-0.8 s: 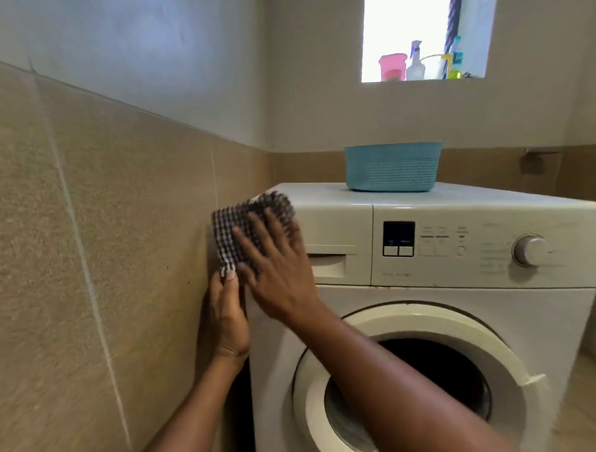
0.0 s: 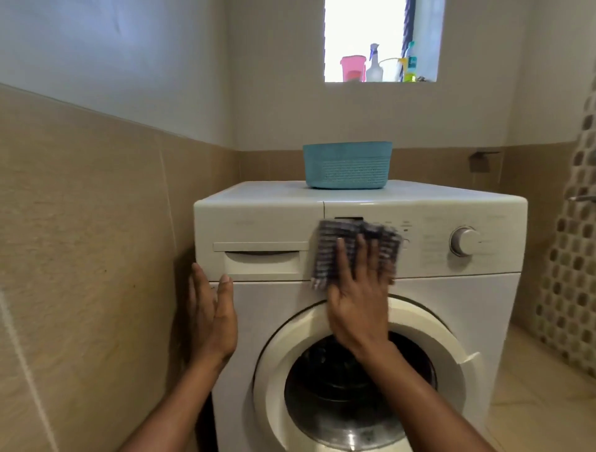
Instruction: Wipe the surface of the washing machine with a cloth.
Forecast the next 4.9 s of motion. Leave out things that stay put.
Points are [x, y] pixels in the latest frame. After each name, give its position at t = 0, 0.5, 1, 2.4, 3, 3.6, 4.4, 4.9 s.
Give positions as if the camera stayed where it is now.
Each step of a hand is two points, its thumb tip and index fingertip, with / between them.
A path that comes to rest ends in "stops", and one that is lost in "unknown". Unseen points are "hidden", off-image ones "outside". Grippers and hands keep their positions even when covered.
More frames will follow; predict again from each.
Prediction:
black and white checkered cloth: [356, 252] [299, 204] [434, 241] [293, 247] [348, 232] [424, 74] [366, 75] [347, 146]
left hand: [225, 276]/[193, 262] [268, 226]/[254, 194] [447, 221]/[429, 193] [268, 263]/[261, 231] [315, 237]/[318, 223] [393, 61]/[391, 78] [345, 65]/[340, 71] [325, 147]/[332, 145]
right hand: [333, 280]/[347, 239] [278, 201]/[287, 175] [394, 277]/[409, 235] [283, 277]/[277, 259] [341, 221]/[368, 192] [443, 43]/[434, 66] [390, 70]/[390, 74] [366, 142]/[363, 140]

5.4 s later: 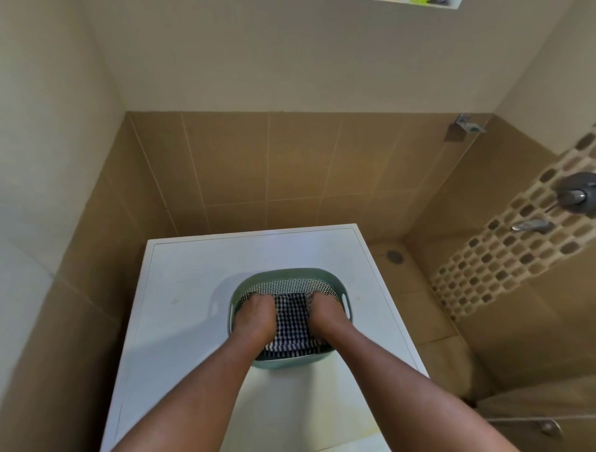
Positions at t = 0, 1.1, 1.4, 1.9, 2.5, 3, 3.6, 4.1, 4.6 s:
black and white checkered cloth: [292, 324] [382, 325] outside hidden hidden hidden hidden hidden hidden
teal plastic basket: [290, 317] [390, 327] outside hidden hidden hidden hidden hidden hidden
left hand: [255, 315]/[267, 314] [326, 289]/[328, 289] [546, 309]/[545, 315] unknown
right hand: [320, 316]/[310, 308] [458, 326]/[454, 341] outside unknown

